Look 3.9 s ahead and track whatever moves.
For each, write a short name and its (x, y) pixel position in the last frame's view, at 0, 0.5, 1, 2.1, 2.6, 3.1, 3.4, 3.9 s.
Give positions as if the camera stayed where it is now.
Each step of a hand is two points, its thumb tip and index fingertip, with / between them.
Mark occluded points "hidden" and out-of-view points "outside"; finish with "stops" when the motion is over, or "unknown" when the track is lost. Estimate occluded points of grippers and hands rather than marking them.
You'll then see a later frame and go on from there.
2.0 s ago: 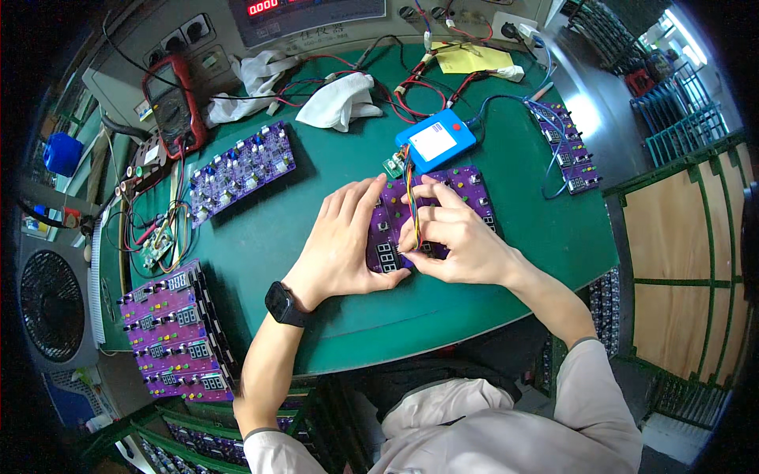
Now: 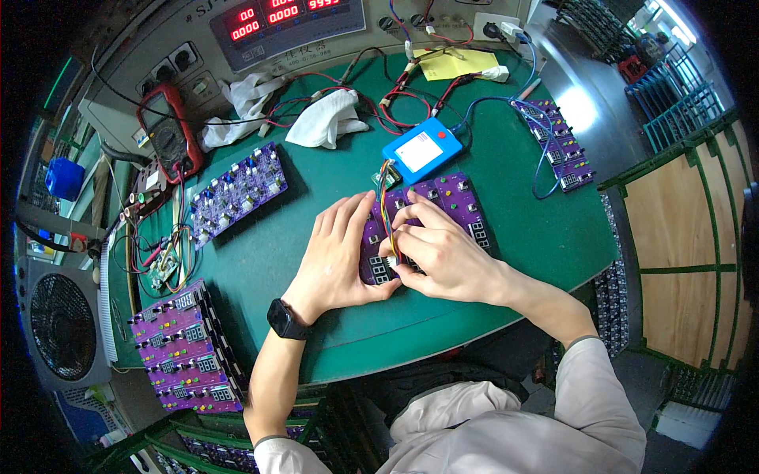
purple circuit board panel with digit displays: (426, 231) (426, 232) (423, 233) (425, 232) (423, 233) (429, 237) (231, 332) (154, 349)
multicolored wire cable with connector: (387, 219) (385, 219) (376, 219) (373, 217) (369, 217) (433, 166) (452, 161) (438, 173)
left hand: (389, 276)/(370, 193) (389, 276)/(370, 193) (387, 277)/(367, 195) (385, 278)/(366, 199) (383, 278)/(365, 199) (407, 283)/(399, 200) (264, 383)/(183, 348) (176, 356)/(130, 358)
right hand: (398, 269)/(392, 250) (398, 268)/(394, 250) (396, 268)/(392, 252) (395, 268)/(390, 253) (391, 269)/(383, 251) (427, 194)/(429, 187) (435, 192)/(437, 186) (423, 207)/(427, 201)

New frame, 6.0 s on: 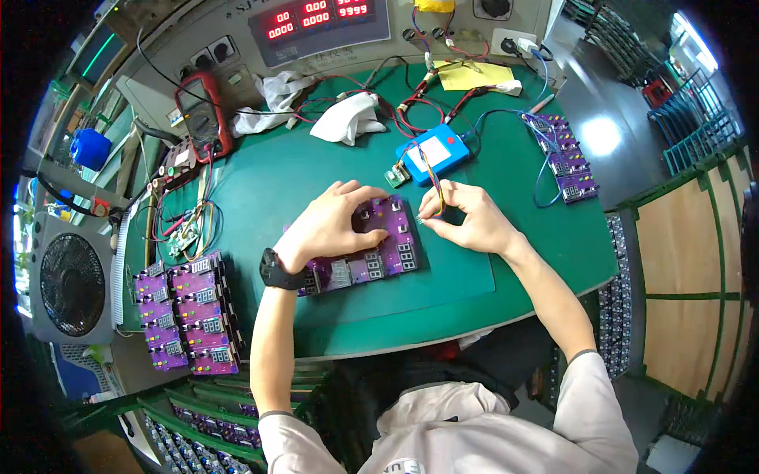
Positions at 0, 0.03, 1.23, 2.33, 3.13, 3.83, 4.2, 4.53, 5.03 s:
multicolored wire cable with connector: (435, 184) (436, 185) (412, 200) (416, 198) (416, 198) (400, 202) (393, 207) (391, 207) (386, 208)
left hand: (383, 234)/(383, 192) (379, 237)/(380, 196) (366, 223)/(366, 188) (366, 223)/(367, 189) (367, 223)/(367, 189) (347, 201)/(334, 203) stops
right hand: (426, 226)/(430, 219) (426, 226)/(430, 220) (410, 242)/(413, 234) (410, 243)/(406, 231) (409, 244)/(406, 230) (390, 246)/(387, 235) (388, 251)/(384, 240) stops

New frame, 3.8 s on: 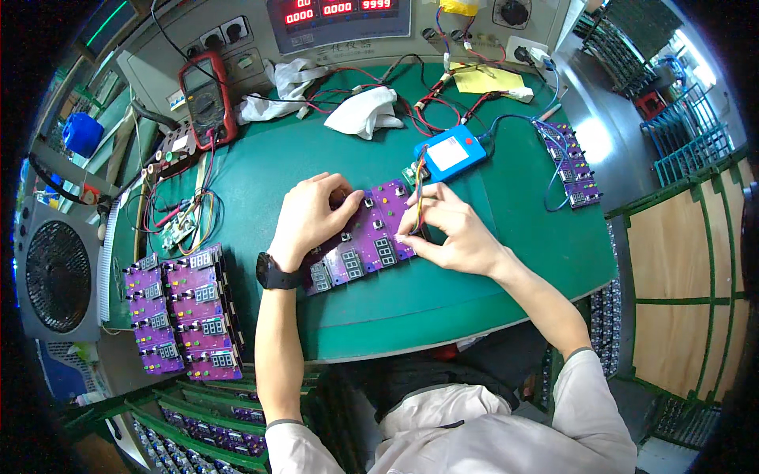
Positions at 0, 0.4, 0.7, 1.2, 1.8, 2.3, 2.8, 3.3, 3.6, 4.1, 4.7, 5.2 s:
multicolored wire cable with connector: (419, 199) (410, 204) (408, 204) (403, 205) (399, 204) stops

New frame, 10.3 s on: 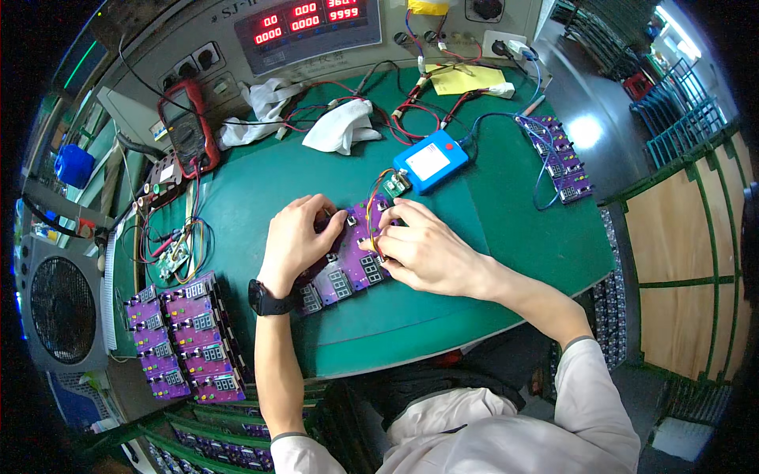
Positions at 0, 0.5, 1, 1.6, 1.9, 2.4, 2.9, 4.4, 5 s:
purple circuit board panel with digit displays: (340, 255) (340, 255) (341, 257) (370, 259) stops
multicolored wire cable with connector: (369, 214) (369, 214) (372, 213) (384, 218) (384, 223) (376, 227) (371, 229) stops
left hand: (343, 215)/(329, 216) (343, 215)/(329, 216) (345, 214)/(329, 217) (370, 216)/(353, 215) (377, 214)/(357, 216) (375, 212)/(353, 214) stops
right hand: (386, 266)/(384, 252) (384, 268)/(382, 252) (388, 266)/(383, 250) (388, 273)/(383, 259) (390, 277)/(385, 266) (385, 281)/(385, 272) (383, 284)/(380, 270) stops

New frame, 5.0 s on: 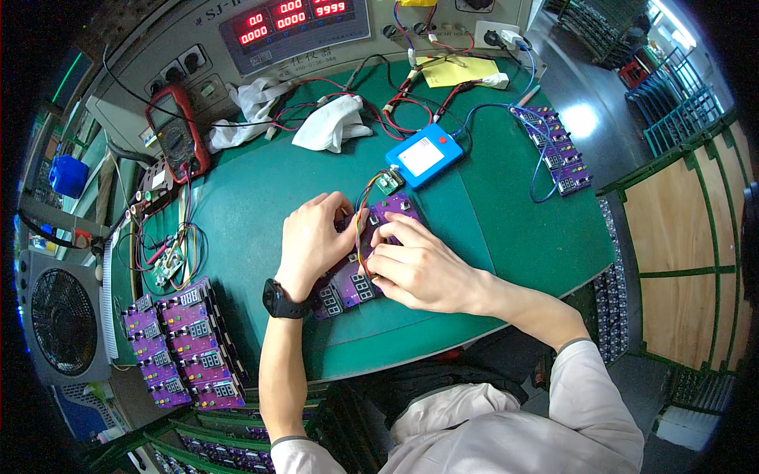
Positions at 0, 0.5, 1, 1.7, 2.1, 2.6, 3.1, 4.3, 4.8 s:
purple circuit board panel with digit displays: (363, 255) (363, 254) (361, 257) (394, 247) (393, 248) (394, 248) (396, 246) (396, 246) hidden
multicolored wire cable with connector: (358, 225) (359, 223) (370, 220) (379, 230) (375, 230) (370, 231) stops

